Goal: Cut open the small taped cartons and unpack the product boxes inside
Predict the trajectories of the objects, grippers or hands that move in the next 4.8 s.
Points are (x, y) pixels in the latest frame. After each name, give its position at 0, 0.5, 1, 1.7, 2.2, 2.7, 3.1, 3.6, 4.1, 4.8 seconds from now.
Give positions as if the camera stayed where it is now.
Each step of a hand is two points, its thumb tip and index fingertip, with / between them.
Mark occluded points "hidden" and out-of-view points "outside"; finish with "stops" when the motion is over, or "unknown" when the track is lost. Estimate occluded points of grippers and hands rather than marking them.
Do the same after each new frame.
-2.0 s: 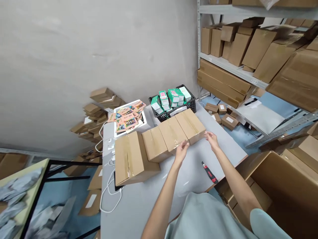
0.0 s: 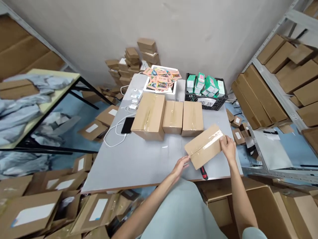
small oblong taped carton with white label: (205, 146) (166, 162) (160, 161) (164, 156) (163, 148) (166, 156) (165, 165) (166, 157) (163, 169) (164, 166)
left hand: (190, 156)/(191, 156) (143, 163)/(143, 158) (140, 170)/(138, 161) (148, 152)/(145, 147) (145, 164)/(145, 163) (134, 171)/(140, 164) (142, 171)/(142, 161) (149, 182)/(147, 170) (142, 176)/(142, 164) (132, 183)/(143, 176)
right hand: (220, 139)/(223, 136) (184, 167)/(187, 162) (174, 172)/(185, 157) (181, 152)/(183, 151) (180, 163)/(183, 154) (185, 168)/(189, 155) (182, 166)/(186, 155) (177, 180)/(185, 165) (178, 172)/(183, 160) (181, 183)/(181, 176)

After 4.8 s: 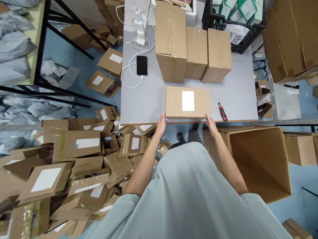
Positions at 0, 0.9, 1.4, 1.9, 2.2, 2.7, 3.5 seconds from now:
left hand: (163, 112)/(168, 112) (164, 106)/(166, 104) (168, 111)/(166, 107) (158, 112)/(168, 109) (163, 109)/(168, 107) (164, 111)/(172, 114) (174, 109)/(169, 101)
right hand: (208, 114)/(203, 114) (208, 110)/(210, 102) (208, 112)/(211, 103) (208, 115)/(211, 107) (207, 111)/(208, 105) (210, 113)/(211, 105) (201, 106)/(203, 94)

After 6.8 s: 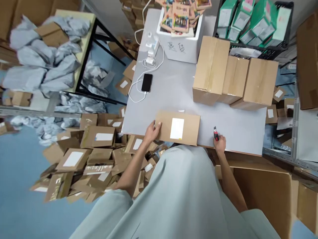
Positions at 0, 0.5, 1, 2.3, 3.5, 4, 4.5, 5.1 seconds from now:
small oblong taped carton with white label: (177, 128) (178, 127) (181, 118) (170, 125) (171, 124) (174, 124) (176, 124) (176, 126)
red and black utility knife: (216, 135) (205, 124) (217, 123) (178, 130) (174, 127) (178, 127) (216, 132) (241, 137)
left hand: (162, 120)/(158, 119) (156, 111)/(168, 116) (156, 120)/(162, 113) (160, 131)/(166, 121) (159, 130)/(166, 122) (162, 130)/(167, 122) (163, 130)/(168, 122) (159, 128)/(160, 121)
right hand: (213, 136)/(217, 135) (205, 118)/(205, 123) (212, 126)/(213, 126) (165, 130)/(174, 129) (163, 130)/(173, 128) (170, 130)/(178, 127) (207, 134)/(215, 131) (231, 137)/(236, 140)

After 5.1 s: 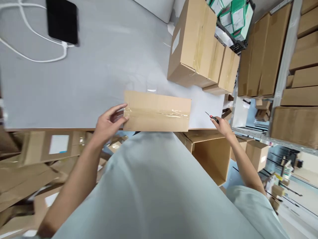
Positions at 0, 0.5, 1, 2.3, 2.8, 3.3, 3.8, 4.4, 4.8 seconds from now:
small oblong taped carton with white label: (157, 112) (155, 113) (181, 113) (179, 112) (178, 112) (177, 113) (179, 114) (151, 115) (151, 116)
red and black utility knife: (213, 118) (189, 117) (198, 116) (169, 126) (167, 128) (166, 129) (200, 134) (184, 124) (182, 123)
left hand: (133, 116)/(129, 105) (119, 116)/(115, 108) (163, 118)/(160, 98) (161, 105)/(162, 97) (163, 104)/(162, 97) (161, 106)/(162, 100) (160, 105)/(161, 98) (132, 92)/(128, 85) (179, 104)/(183, 100)
right hand: (209, 119)/(212, 121) (186, 116)/(186, 123) (197, 117)/(199, 112) (169, 131)/(169, 118) (166, 134)/(169, 121) (167, 138)/(170, 126) (195, 134)/(198, 127) (179, 125)/(180, 131) (179, 124)/(177, 127)

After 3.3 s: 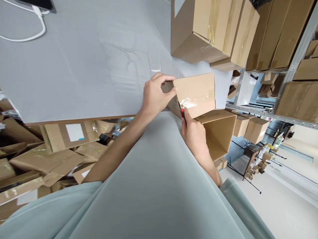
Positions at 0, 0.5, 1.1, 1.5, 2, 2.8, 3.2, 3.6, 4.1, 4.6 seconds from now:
small oblong taped carton with white label: (193, 96) (194, 97) (169, 100) (168, 101) (165, 100) (164, 100) (164, 103) (163, 103) (166, 102) (171, 101)
red and black utility knife: (182, 113) (217, 116) (198, 107) (196, 106) (196, 112) (190, 106) (191, 114) (190, 115) (193, 112) (206, 115)
left hand: (176, 90)/(177, 82) (175, 89)/(175, 80) (149, 75)/(141, 66) (194, 87)/(197, 82) (195, 85)/(196, 80) (207, 82)/(198, 81) (201, 82)/(196, 84) (206, 84)/(198, 84) (209, 84)/(198, 83) (193, 85)/(195, 72)
right hand: (186, 122)/(185, 110) (213, 117)/(213, 110) (195, 108)/(194, 115) (194, 108)/(191, 110) (195, 116)/(194, 105) (189, 117)/(194, 104) (191, 124)/(195, 110) (189, 124)/(193, 109) (192, 121)/(196, 108) (201, 115)/(199, 116)

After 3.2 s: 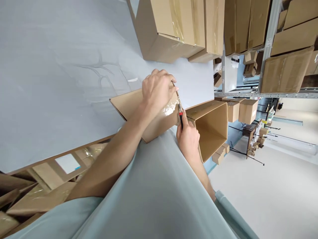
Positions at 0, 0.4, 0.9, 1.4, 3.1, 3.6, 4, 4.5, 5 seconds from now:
small oblong taped carton with white label: (149, 113) (148, 114) (151, 112) (155, 110) hidden (165, 100) (162, 100) (165, 99) (168, 98)
red and black utility knife: (180, 116) (179, 117) (182, 113) (196, 112) hidden (163, 107) (161, 105) (157, 105) (197, 92)
left hand: (181, 83)/(177, 85) (186, 84)/(179, 84) (189, 84)/(179, 83) (174, 89)/(172, 74) (143, 111)/(129, 97) (154, 116)/(143, 104) (153, 116)/(144, 104) (154, 116)/(146, 103) (156, 115)/(143, 102)
right hand: (183, 126)/(183, 111) (181, 127)/(181, 111) (184, 122)/(184, 108) (191, 114)/(190, 115) unknown

